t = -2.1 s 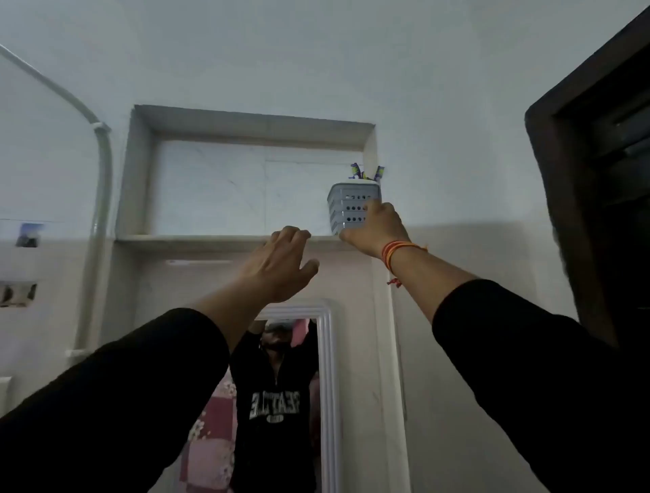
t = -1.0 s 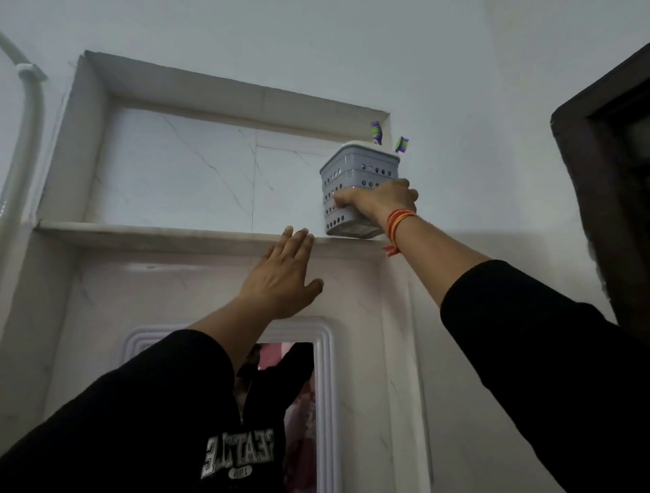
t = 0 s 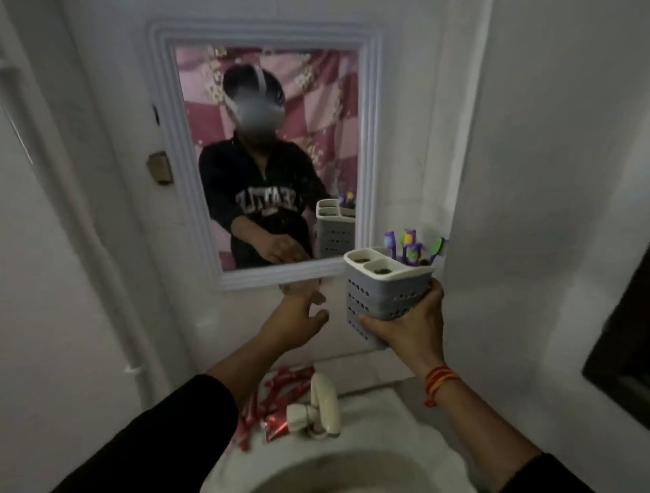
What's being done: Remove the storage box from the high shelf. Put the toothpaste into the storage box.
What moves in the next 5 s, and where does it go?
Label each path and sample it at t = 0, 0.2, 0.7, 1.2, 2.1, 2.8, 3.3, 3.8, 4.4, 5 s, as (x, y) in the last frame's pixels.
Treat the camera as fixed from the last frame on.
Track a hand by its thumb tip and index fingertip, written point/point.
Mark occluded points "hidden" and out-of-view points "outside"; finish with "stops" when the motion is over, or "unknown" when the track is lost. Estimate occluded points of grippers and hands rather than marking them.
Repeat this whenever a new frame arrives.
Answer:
grey perforated storage box with toothbrushes: (387, 292) (378, 347) (373, 401) (369, 404) (362, 404) (363, 402) (363, 402) (363, 406) (364, 398) (364, 400)
small red toothpaste tube: hidden hidden (318, 372) (342, 349) (368, 368) (368, 375) hidden hidden hidden hidden
small red toothpaste tube: hidden hidden hidden hidden hidden (317, 369) (358, 332) (375, 369) (364, 373) (364, 373)
small red toothpaste tube: hidden hidden (296, 356) (296, 356) (296, 356) (296, 356) (296, 356) (296, 356) (291, 364) (329, 331)
left hand: (328, 311)/(323, 299) (318, 353)/(320, 350) (319, 377)/(313, 370) (344, 358)/(337, 353) (361, 363)/(367, 361) (303, 378)/(300, 373) (364, 322)/(356, 332) (368, 367)/(368, 364) (289, 385)/(279, 375) (330, 330)/(320, 332)
right hand: (357, 320)/(418, 276) (353, 384)/(401, 335) (352, 453)/(393, 403) (347, 453)/(393, 406) (357, 446)/(373, 407) (361, 448)/(371, 409) (359, 440)/(373, 401) (359, 445)/(373, 408) (356, 440)/(367, 411) (358, 444)/(369, 406)

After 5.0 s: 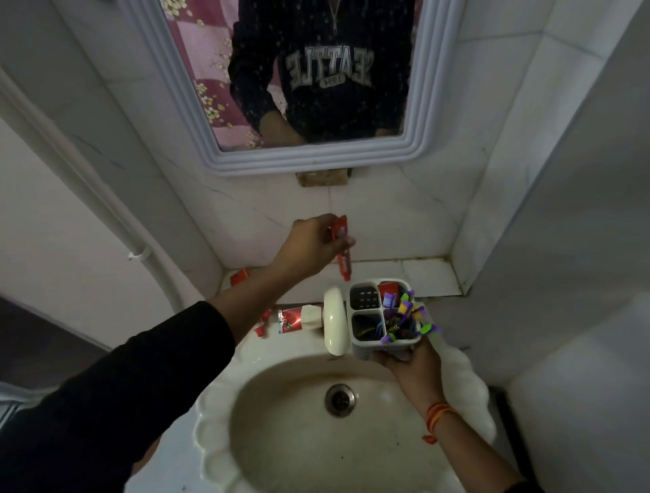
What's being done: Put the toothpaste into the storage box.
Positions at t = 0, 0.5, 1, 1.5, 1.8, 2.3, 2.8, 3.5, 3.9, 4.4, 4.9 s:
small red toothpaste tube: (342, 247) (361, 299) (358, 304) hidden hidden hidden hidden hidden hidden hidden hidden
red toothpaste tube with white cap: (290, 320) (290, 320) (290, 320) (311, 304) (319, 279) (364, 274) (363, 295) (365, 295) (357, 300) (361, 297) (365, 294)
slim red toothpaste tube: (267, 314) (267, 314) (267, 314) (267, 314) (267, 314) (267, 314) (267, 314) (294, 275) (359, 287) (365, 309) (358, 301)
large red toothpaste tube: (240, 278) (240, 278) (240, 278) (240, 278) (240, 278) (240, 278) (240, 278) (240, 278) (240, 278) (240, 278) (253, 319)
left hand: (352, 240)/(340, 240) (357, 296)/(360, 289) (289, 324)/(297, 307) (297, 314)/(298, 287) (310, 270)/(312, 264) (365, 245)/(365, 238) (328, 269)/(324, 264) (306, 266)/(297, 269) (363, 260)/(363, 252) (361, 299)/(368, 293) (256, 295)/(249, 284)

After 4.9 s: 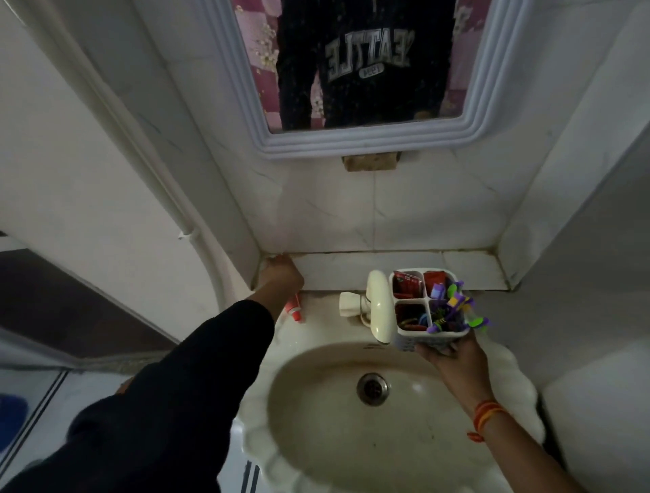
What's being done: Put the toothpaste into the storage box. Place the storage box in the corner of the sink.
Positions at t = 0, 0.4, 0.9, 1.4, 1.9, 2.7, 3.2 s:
grey perforated storage box with toothbrushes: (429, 308) (428, 307) (426, 308) (423, 309) (422, 309) (463, 260) (489, 250)
small red toothpaste tube: (436, 278) (436, 278) (434, 278) (431, 277) (431, 278) (475, 228) (508, 215)
large red toothpaste tube: (291, 303) (304, 281) (430, 247) (456, 328) (467, 327) (502, 246) (544, 222)
left hand: (293, 279)/(286, 269) (312, 281)/(303, 278) (403, 233)/(397, 225) (404, 300)/(410, 282) (413, 301)/(412, 286) (459, 213)/(443, 234) (477, 206)/(478, 229)
right hand: (413, 347)/(434, 316) (411, 347)/(434, 315) (418, 346)/(432, 326) (416, 349)/(436, 321) (415, 348)/(435, 321) (458, 300)/(480, 273) (486, 284)/(510, 266)

